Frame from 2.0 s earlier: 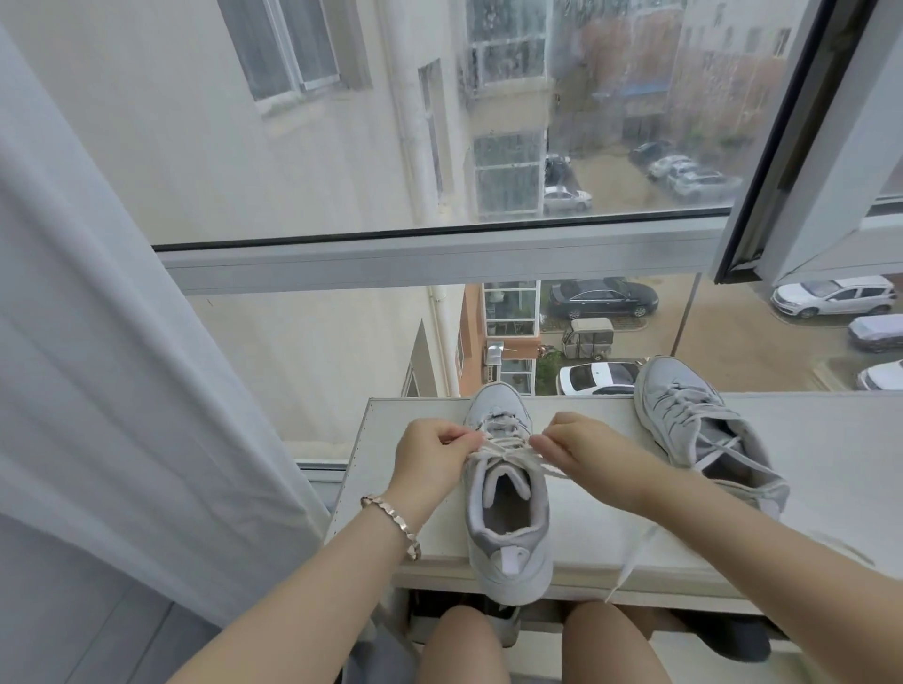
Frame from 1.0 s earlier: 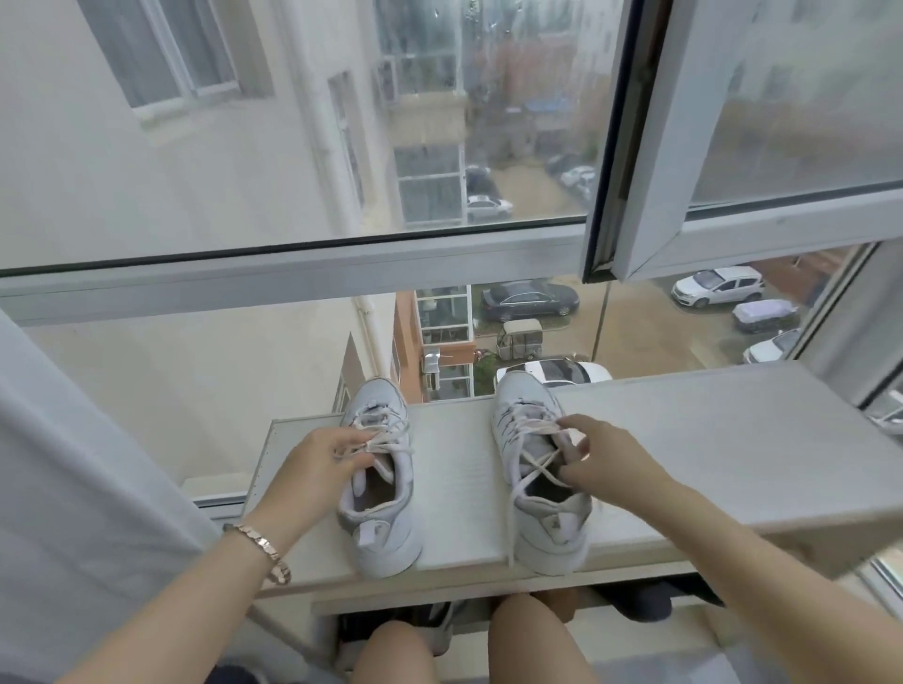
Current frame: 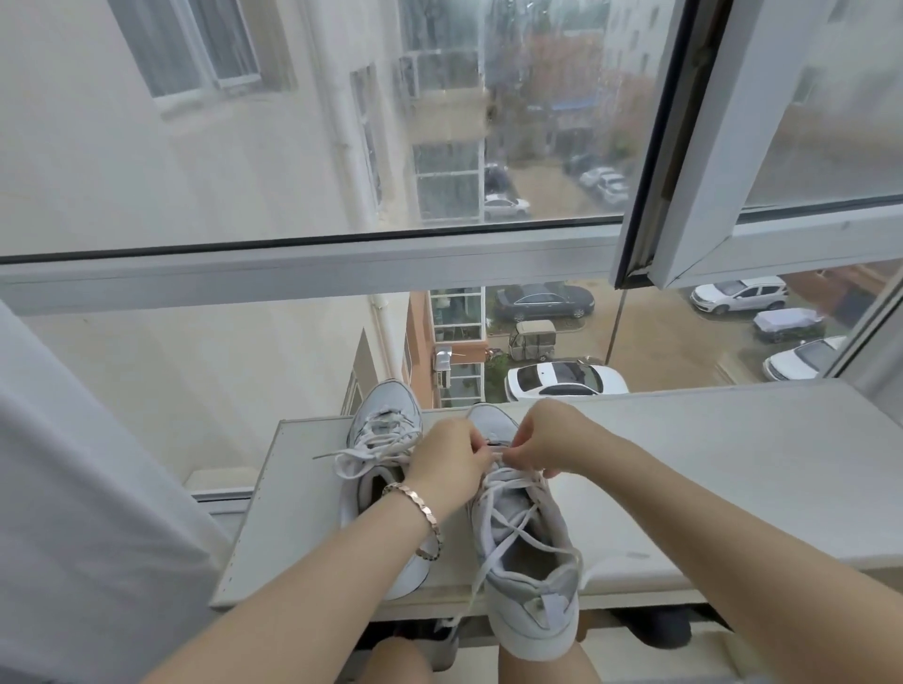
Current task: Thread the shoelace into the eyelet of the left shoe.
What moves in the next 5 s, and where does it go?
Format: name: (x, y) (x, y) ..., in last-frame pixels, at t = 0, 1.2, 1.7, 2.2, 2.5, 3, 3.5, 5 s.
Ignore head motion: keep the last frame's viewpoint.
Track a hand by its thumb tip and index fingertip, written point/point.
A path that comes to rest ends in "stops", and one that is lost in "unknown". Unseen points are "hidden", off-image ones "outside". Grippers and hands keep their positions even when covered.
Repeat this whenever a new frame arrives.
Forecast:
left hand: (482, 441)/(485, 452) (476, 453)/(491, 479) (479, 454)/(488, 472) (498, 457)/(494, 474) (479, 450)/(476, 479) (513, 468)/(507, 477) (473, 447)/(481, 466) (503, 455)/(491, 461)
right hand: (506, 450)/(516, 459) (498, 462)/(511, 463) (517, 465)/(536, 475) (526, 462)/(527, 449) (536, 463)/(552, 460) (508, 471)/(520, 482) (512, 459)/(523, 479) (505, 450)/(515, 464)

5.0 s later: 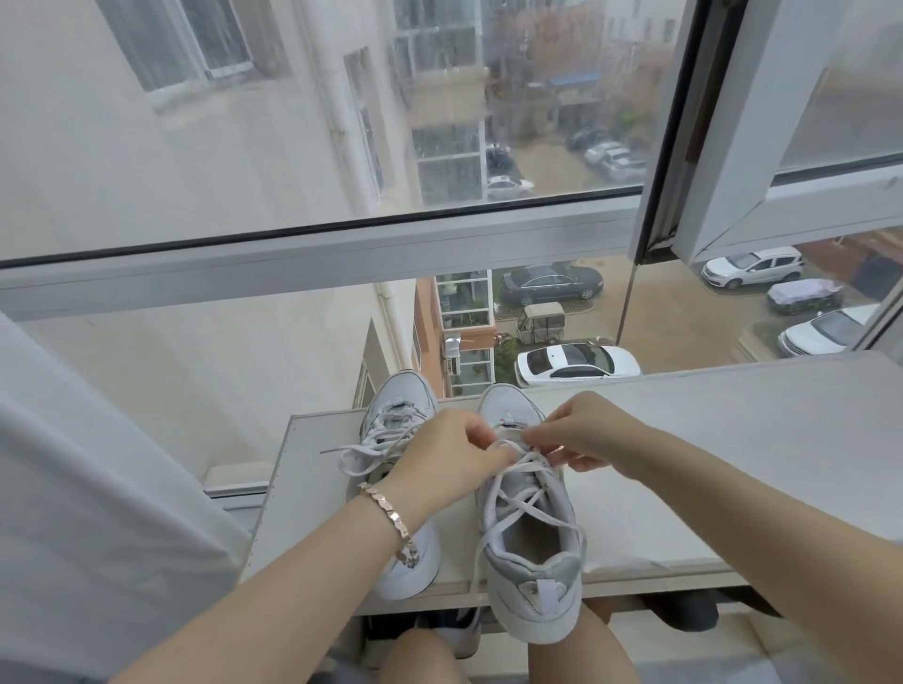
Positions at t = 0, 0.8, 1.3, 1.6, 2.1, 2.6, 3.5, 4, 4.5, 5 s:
left hand: (520, 444)/(507, 450) (498, 440)/(498, 455) (495, 442)/(496, 455) (496, 443)/(496, 457) (519, 448)/(514, 462) (509, 442)/(500, 472) (520, 456)/(515, 467) (530, 459)/(519, 464) (493, 446)/(500, 463) (482, 471)/(482, 473)
right hand: (521, 438)/(532, 452) (532, 435)/(534, 444) (521, 440)/(531, 454) (545, 444)/(552, 456) (523, 451)/(544, 458) (535, 454)/(543, 465) (536, 456)/(542, 464) (550, 467)/(558, 478) (534, 477)/(553, 477) (542, 485)/(559, 476)

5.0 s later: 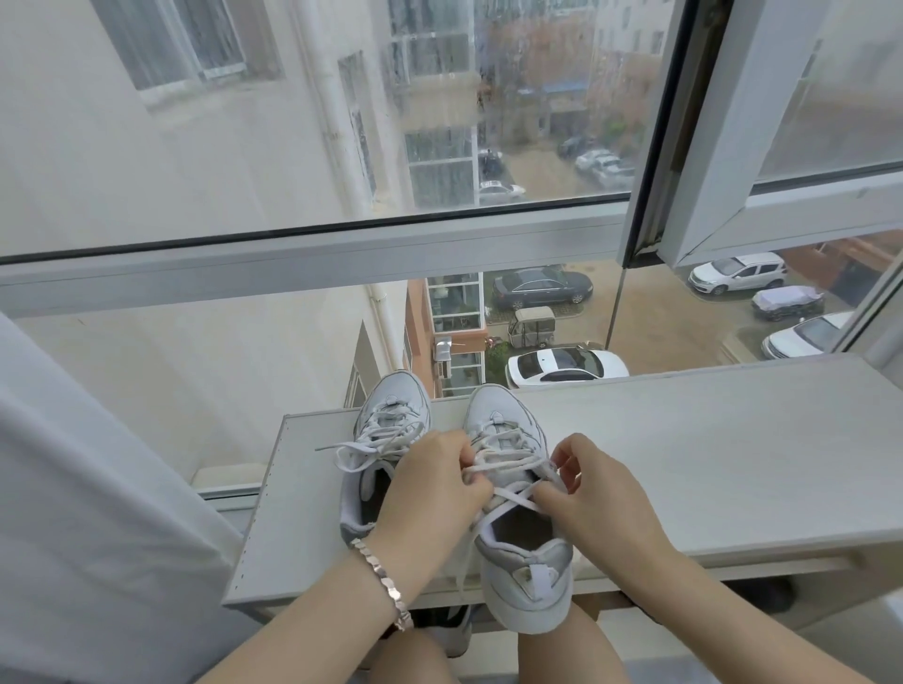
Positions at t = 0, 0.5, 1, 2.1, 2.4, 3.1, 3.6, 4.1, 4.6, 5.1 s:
white sneaker: (518, 505) (517, 504) (542, 526) (543, 518) (526, 511) (524, 522) (525, 527) (525, 523) (520, 510) (525, 513)
left hand: (475, 467)/(475, 469) (501, 490)/(512, 470) (494, 465)/(490, 474) (439, 399)/(472, 430) (452, 373)/(485, 407) (519, 364)/(516, 367) (503, 373)/(503, 421) (483, 388)/(505, 414) (459, 385)/(459, 433) (495, 436)/(468, 465)
right hand: (534, 481)/(550, 472) (525, 500)/(566, 513) (542, 429)/(519, 464) (586, 403)/(584, 431) (593, 356)/(590, 386) (515, 372)/(517, 416) (519, 439)/(530, 458) (561, 361)/(531, 399) (630, 411)/(617, 443) (539, 466)/(547, 462)

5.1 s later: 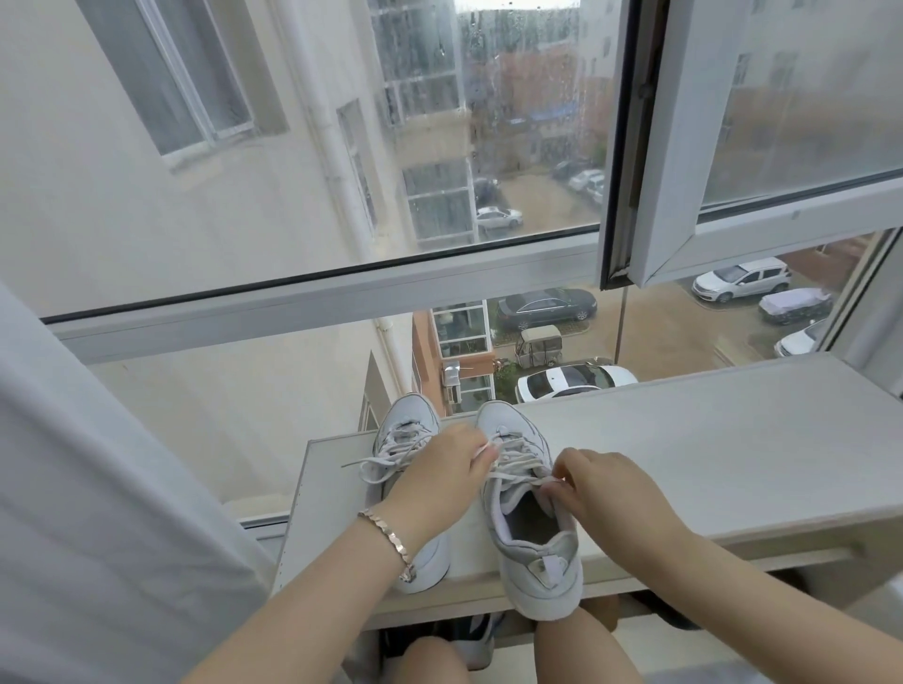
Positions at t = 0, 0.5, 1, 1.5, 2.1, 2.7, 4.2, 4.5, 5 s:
left hand: (498, 443)/(475, 469) (503, 465)/(481, 485) (494, 426)/(492, 458) (499, 397)/(501, 390) (523, 455)/(524, 462) (518, 465)/(510, 464) (492, 432)/(496, 439) (520, 437)/(522, 427) (530, 482)/(511, 477)
right hand: (537, 467)/(546, 464) (525, 413)/(522, 454) (510, 447)/(497, 456) (500, 453)/(510, 479) (508, 440)/(514, 444) (522, 465)/(508, 461) (527, 472)/(530, 454) (490, 502)/(493, 511) (532, 459)/(512, 449)

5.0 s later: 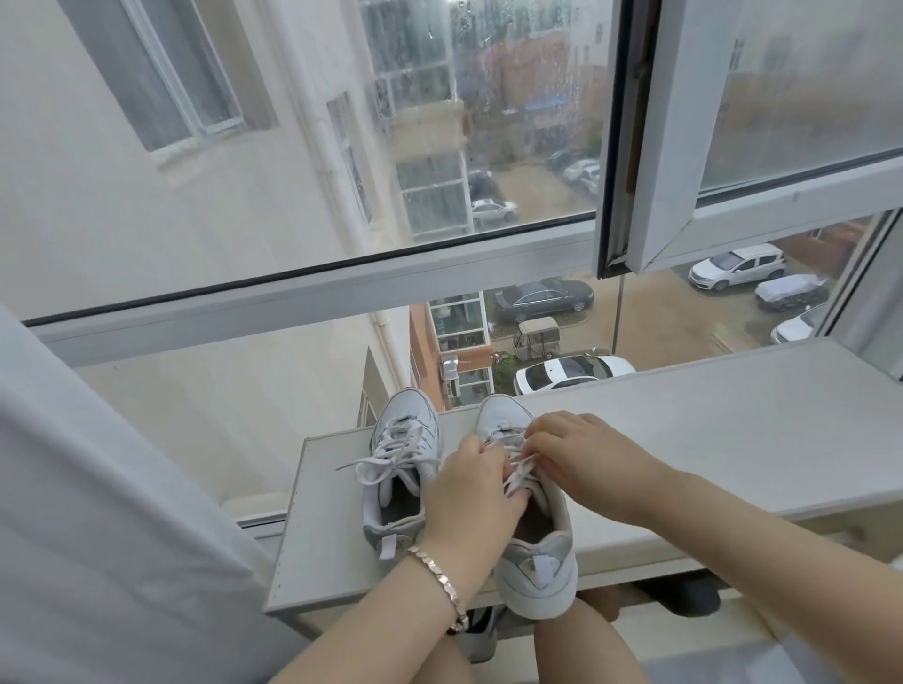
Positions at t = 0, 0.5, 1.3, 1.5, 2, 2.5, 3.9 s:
white sneaker: (401, 479) (401, 479) (420, 504) (442, 508) (645, 547) outside (758, 530)
white sneaker: (528, 506) (522, 504) (502, 470) (526, 472) (709, 497) outside (817, 513)
left hand: (530, 476)/(510, 472) (494, 445)/(494, 460) (414, 517)/(431, 505) (443, 512)/(458, 497) (623, 543)/(640, 509) outside (667, 675)/(687, 670)
right hand: (532, 452)/(511, 442) (541, 455)/(565, 485) (491, 499)/(499, 510) (486, 566)/(469, 489) (662, 617)/(683, 562) outside (758, 523)/(793, 503)

